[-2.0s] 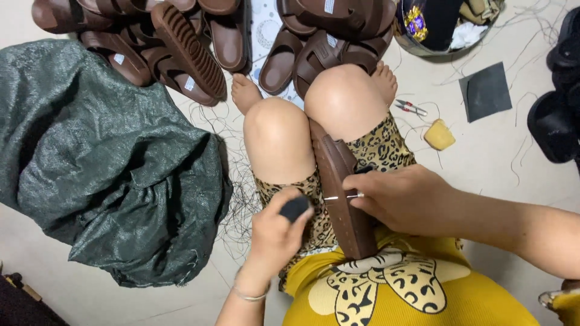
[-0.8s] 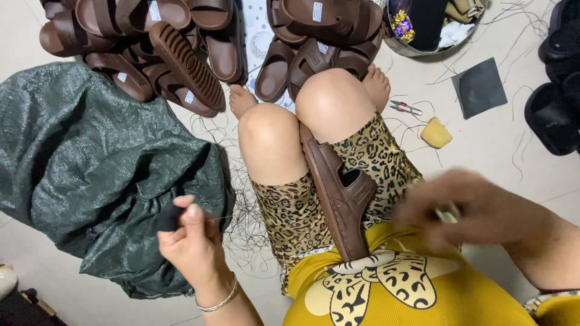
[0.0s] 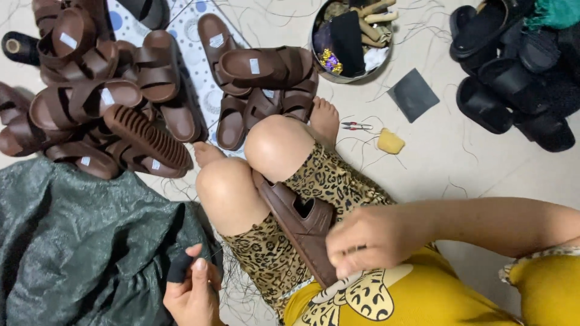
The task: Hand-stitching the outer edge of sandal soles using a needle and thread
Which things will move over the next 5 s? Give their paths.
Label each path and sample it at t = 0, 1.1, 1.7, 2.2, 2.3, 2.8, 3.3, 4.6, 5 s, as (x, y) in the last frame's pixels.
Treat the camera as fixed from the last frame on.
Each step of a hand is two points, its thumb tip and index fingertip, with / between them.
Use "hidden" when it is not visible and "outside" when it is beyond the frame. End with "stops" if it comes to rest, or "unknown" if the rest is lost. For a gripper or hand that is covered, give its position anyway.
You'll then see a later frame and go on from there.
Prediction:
stitching awl: (357, 249) (342, 215) hidden hidden hidden hidden (334, 221) (321, 219) (320, 222)
dark stitching thread: hidden (319, 236) hidden hidden hidden (308, 180) (301, 236) hidden (278, 243)
left hand: (201, 262)/(197, 250) (319, 250)/(312, 252) (259, 274)/(250, 259) (248, 265)/(262, 246) (223, 256)/(220, 244) (139, 227)/(156, 227) (305, 255)/(273, 209) (310, 247)/(275, 202) (278, 276)/(279, 259)
right hand: (342, 269)/(354, 268) (331, 233)/(337, 238) (306, 224)/(301, 223) (342, 223)/(320, 191) (348, 233)/(332, 207) (321, 207)/(332, 223) (359, 239)/(314, 230) (341, 241)/(310, 222) (326, 228)/(313, 213)

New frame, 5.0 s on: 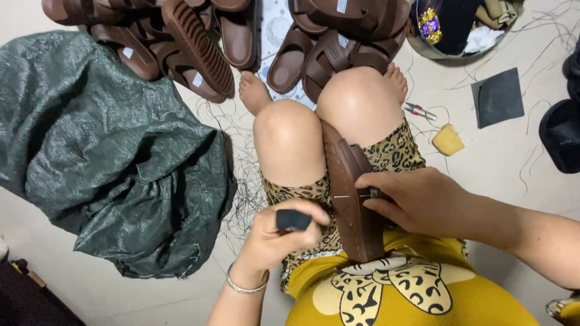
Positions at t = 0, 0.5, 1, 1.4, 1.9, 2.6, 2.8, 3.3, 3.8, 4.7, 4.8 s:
stitching awl: (370, 194) (440, 191) (389, 233) (387, 204) (399, 192) (416, 173) (422, 168) (381, 189) (384, 188) (369, 194) (375, 194)
dark stitching thread: (328, 204) (392, 194) (366, 203) (363, 198) (374, 184) (372, 197) (371, 202) (355, 198) (347, 197) (332, 196) (352, 197)
left hand: (317, 237)/(323, 220) (303, 199)/(296, 173) (300, 204)/(293, 183) (311, 214)/(308, 190) (211, 193)/(203, 178) (351, 227)/(326, 234) (342, 249)/(318, 263) (343, 227)/(317, 166) (353, 221)/(336, 159) (334, 202)/(334, 189) (346, 214)/(351, 199)
right hand: (374, 202)/(365, 182) (447, 206)/(418, 178) (400, 234)/(412, 233) (401, 195)/(399, 192) outside (429, 202)/(404, 228) (399, 158)/(423, 185) (398, 210)/(365, 190) (408, 211)/(360, 185) (369, 200)/(353, 174) (387, 202)/(368, 173)

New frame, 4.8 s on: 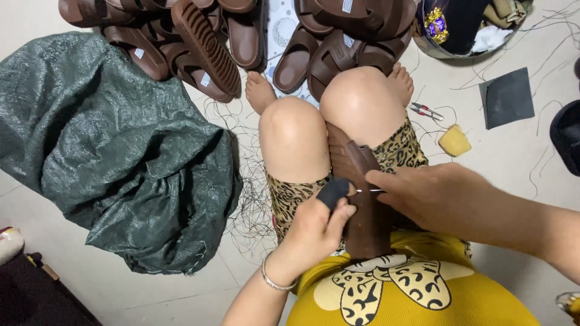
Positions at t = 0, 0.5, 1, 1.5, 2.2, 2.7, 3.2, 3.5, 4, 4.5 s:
stitching awl: (377, 190) (417, 195) (412, 186) (408, 178) (473, 97) (393, 174) (379, 176) (370, 178) (431, 150) (385, 176)
dark stitching thread: (353, 192) (337, 189) (364, 176) (366, 186) (367, 178) (353, 182) (339, 185) (331, 187) (386, 170) (333, 229)
left hand: (348, 210)/(352, 194) (311, 198)/(309, 180) (256, 185)/(256, 176) (352, 239)/(346, 243) (278, 222)/(294, 221) (352, 217)/(333, 153) (356, 209)/(328, 148) (327, 189)/(311, 166) (308, 189)/(305, 174) (349, 218)/(321, 230)
right hand: (388, 199)/(370, 169) (397, 216)/(405, 225) (472, 111)/(468, 98) (400, 192)/(387, 164) (448, 104)/(455, 64) (399, 192)/(362, 177) (378, 180)/(373, 173) (365, 183)/(348, 165) (448, 153)/(451, 154) (398, 188)/(361, 176)

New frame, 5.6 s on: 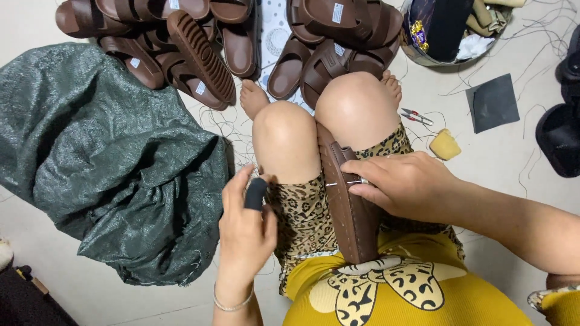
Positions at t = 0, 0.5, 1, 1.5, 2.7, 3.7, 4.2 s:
brown sandal: (350, 195) (346, 169) (351, 177) (345, 177) (356, 177) (355, 171) (355, 171)
stitching awl: (362, 181) (368, 175) (377, 179) (382, 177) (384, 186) (408, 195) (434, 170)
dark stitching thread: (304, 184) (331, 190) (350, 190) (336, 194) (332, 188) (319, 181) (370, 164)
left hand: (266, 211)/(269, 177) (323, 229)/(324, 223) (348, 207)/(348, 193) (333, 194)/(320, 169) (318, 193)/(304, 163) (286, 179)/(276, 159) (238, 180)/(236, 169)
right hand: (356, 190)/(351, 165) (367, 174)/(360, 158) (397, 187)/(376, 168) (390, 189)/(365, 178) (413, 205)/(380, 175) (386, 203)/(383, 203) (410, 177)/(397, 150)

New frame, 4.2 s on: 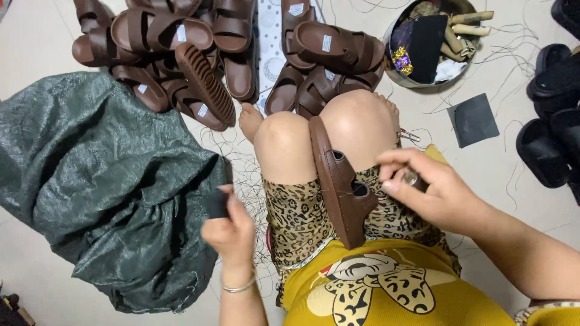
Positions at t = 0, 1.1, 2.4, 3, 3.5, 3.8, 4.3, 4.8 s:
brown sandal: (340, 184) (329, 185) stops
stitching awl: (412, 179) (372, 191) (397, 184) (368, 224) (398, 192) (417, 172) (448, 139) (373, 190)
dark stitching thread: (353, 177) hidden hidden (331, 231) (301, 195) (283, 173) (362, 143) (361, 160)
left hand: (231, 198)/(229, 188) (336, 211)/(313, 161) (348, 215)/(337, 225) (322, 286)/(321, 294) (314, 231)/(333, 228) (261, 147)/(258, 138) (205, 141)/(211, 147) (328, 217)/(308, 155)
right hand: (391, 187)/(377, 163) (384, 207)/(350, 187) (380, 194)/(386, 203) (347, 235)/(328, 233) (456, 137)/(449, 120) (401, 237)/(392, 234) (424, 125)/(420, 105) (386, 211)/(348, 194)

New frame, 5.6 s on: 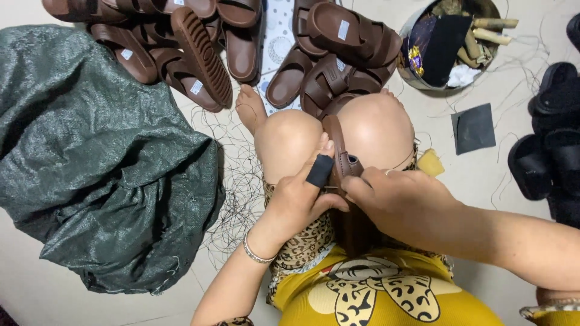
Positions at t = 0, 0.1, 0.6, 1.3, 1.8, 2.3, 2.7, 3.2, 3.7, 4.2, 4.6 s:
stitching awl: (353, 188) (356, 187) (385, 194) (405, 209) (404, 217) (413, 211) (411, 198) (382, 204) (392, 195) (537, 116) (378, 187)
dark stitching thread: (399, 166) (399, 166) (391, 168) (332, 193) (342, 191) (363, 187) (384, 183) (380, 183) (389, 178) (413, 146) (440, 138)
left hand: (346, 207)/(331, 143) (350, 207)/(330, 150) (340, 207)/(345, 186) (235, 189)/(228, 169) (309, 253)/(327, 242) (326, 233)/(339, 229) (339, 194)/(337, 177) (334, 192)/(332, 179) (332, 191)/(330, 176) (244, 171)/(234, 157) (322, 185)/(321, 174)
right hand: (364, 196)/(361, 186) (355, 195)/(353, 178) (430, 199)/(378, 177) (382, 220)/(380, 216) (394, 226)/(394, 222) (395, 235)/(398, 224) (389, 205)/(390, 211) (392, 206)/(390, 199) (400, 189)/(387, 172) (510, 105)/(514, 99) (366, 187)/(373, 183)

